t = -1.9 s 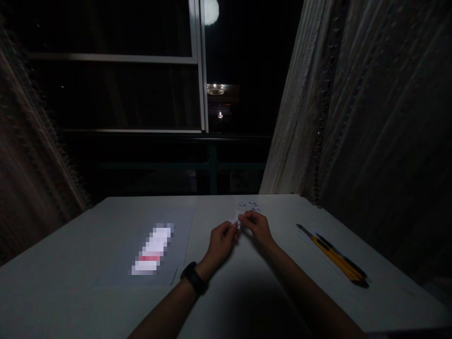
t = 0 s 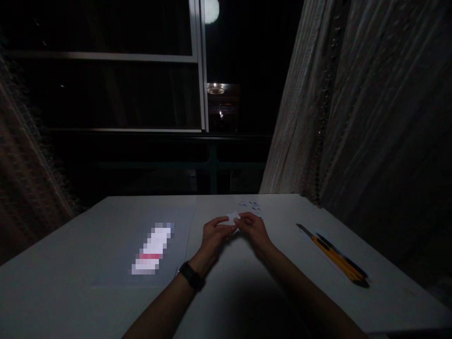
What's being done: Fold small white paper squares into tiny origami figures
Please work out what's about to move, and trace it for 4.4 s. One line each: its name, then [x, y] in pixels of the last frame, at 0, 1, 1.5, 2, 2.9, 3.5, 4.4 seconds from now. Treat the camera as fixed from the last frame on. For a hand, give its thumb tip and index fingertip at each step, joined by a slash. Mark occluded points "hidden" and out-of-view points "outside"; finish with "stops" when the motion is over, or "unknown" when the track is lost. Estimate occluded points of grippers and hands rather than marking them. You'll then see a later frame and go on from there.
right hand: [236, 220]/[238, 218] [236, 221]/[242, 214] [237, 219]/[241, 212] [239, 215]/[240, 213] [240, 215]/[242, 213] [234, 219]/[241, 212] [242, 213]/[242, 211]

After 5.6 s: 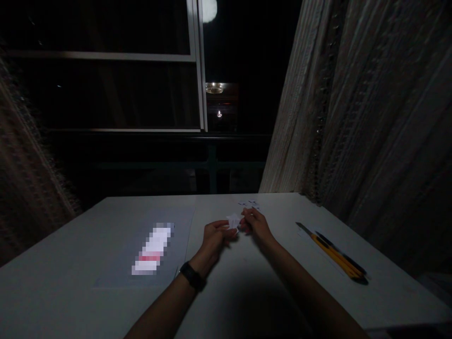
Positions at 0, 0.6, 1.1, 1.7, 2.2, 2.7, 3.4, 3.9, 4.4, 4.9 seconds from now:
left hand: [237, 231]/[232, 224] [237, 226]/[231, 219] [236, 226]/[230, 216] [231, 223]/[230, 223] [231, 221]/[229, 219] [226, 219]/[223, 216] [228, 221]/[227, 227] [226, 222]/[226, 228] [231, 220]/[229, 226] [233, 223]/[229, 228]
right hand: [243, 212]/[242, 215] [239, 219]/[244, 213] [239, 219]/[238, 217] [235, 222]/[236, 219] [237, 221]/[233, 220] [231, 228]/[233, 227] [234, 221]/[241, 220] [232, 222]/[238, 221] [237, 223]/[242, 216] [236, 226]/[238, 213]

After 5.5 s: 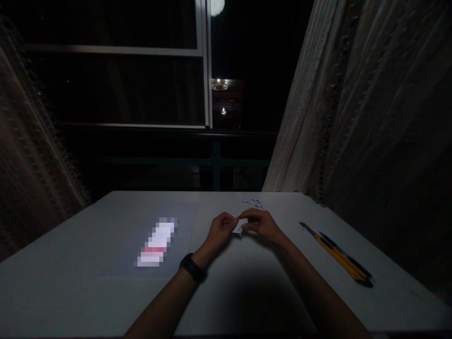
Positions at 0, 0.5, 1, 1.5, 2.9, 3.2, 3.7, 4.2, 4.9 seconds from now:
small folded white paper: [240, 226] [238, 230] [236, 223] [238, 221] [238, 219] [236, 220] [237, 220] [235, 218] [234, 217]
left hand: [239, 220]/[236, 224] [238, 224]/[236, 225] [234, 217]/[235, 220] [238, 218]/[238, 217] [237, 218]/[237, 218] [237, 219]/[237, 217] [238, 219]/[237, 217] [242, 223]/[237, 214] [238, 220]/[233, 209]
right hand: [242, 227]/[240, 219] [241, 230]/[240, 227] [241, 225]/[240, 223] [240, 222]/[239, 221] stops

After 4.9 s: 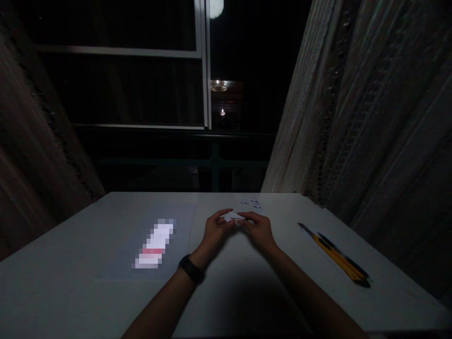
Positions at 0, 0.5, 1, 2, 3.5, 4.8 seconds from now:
small folded white paper: [233, 218] [235, 221] [237, 221] [237, 221] [238, 223] [240, 234]
left hand: [236, 221]/[232, 210] [235, 218]/[234, 216] [238, 221]/[237, 217] [243, 228]/[239, 217] [235, 221]/[236, 216] [247, 240]/[240, 238]
right hand: [240, 221]/[237, 215] [239, 222]/[239, 221] [241, 220]/[242, 223] [242, 221]/[244, 224] [240, 220]/[241, 216] [241, 231]/[237, 225]

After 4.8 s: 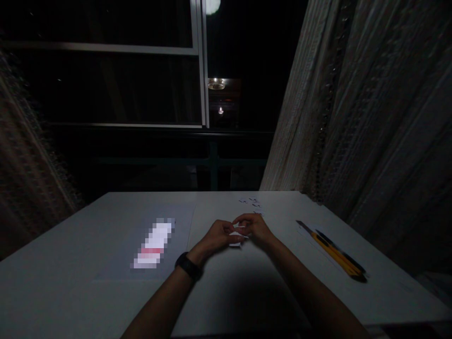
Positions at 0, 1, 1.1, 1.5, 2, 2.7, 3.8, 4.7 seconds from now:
small folded white paper: [237, 234] [237, 233] [237, 234] [238, 231] [235, 230] [232, 223] [231, 225] [230, 229]
left hand: [244, 240]/[237, 237] [238, 228]/[236, 233] [239, 228]/[237, 234] [241, 231]/[237, 232] [241, 234]/[234, 227] [234, 226]/[227, 219] [235, 228]/[229, 219] [230, 219]/[229, 223]
right hand: [238, 230]/[234, 225] [238, 226]/[239, 226] [238, 226]/[239, 227] [239, 224]/[239, 226] [238, 226]/[238, 228] [235, 221]/[233, 228] [234, 224]/[236, 226] [230, 226]/[230, 228]

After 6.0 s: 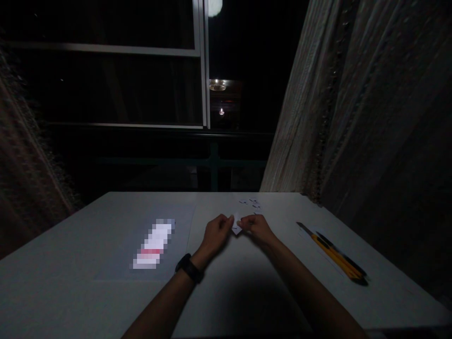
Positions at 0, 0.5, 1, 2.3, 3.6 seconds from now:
small folded white paper: [236, 225] [235, 224] [235, 223] [228, 235] [235, 238]
left hand: [233, 220]/[232, 226] [235, 222]/[234, 232] [234, 221]/[233, 231] [232, 222]/[229, 220] [235, 229]/[235, 229]
right hand: [237, 223]/[241, 231] [238, 222]/[237, 229] [235, 222]/[241, 229] [230, 234]/[232, 235] [236, 240]/[239, 239]

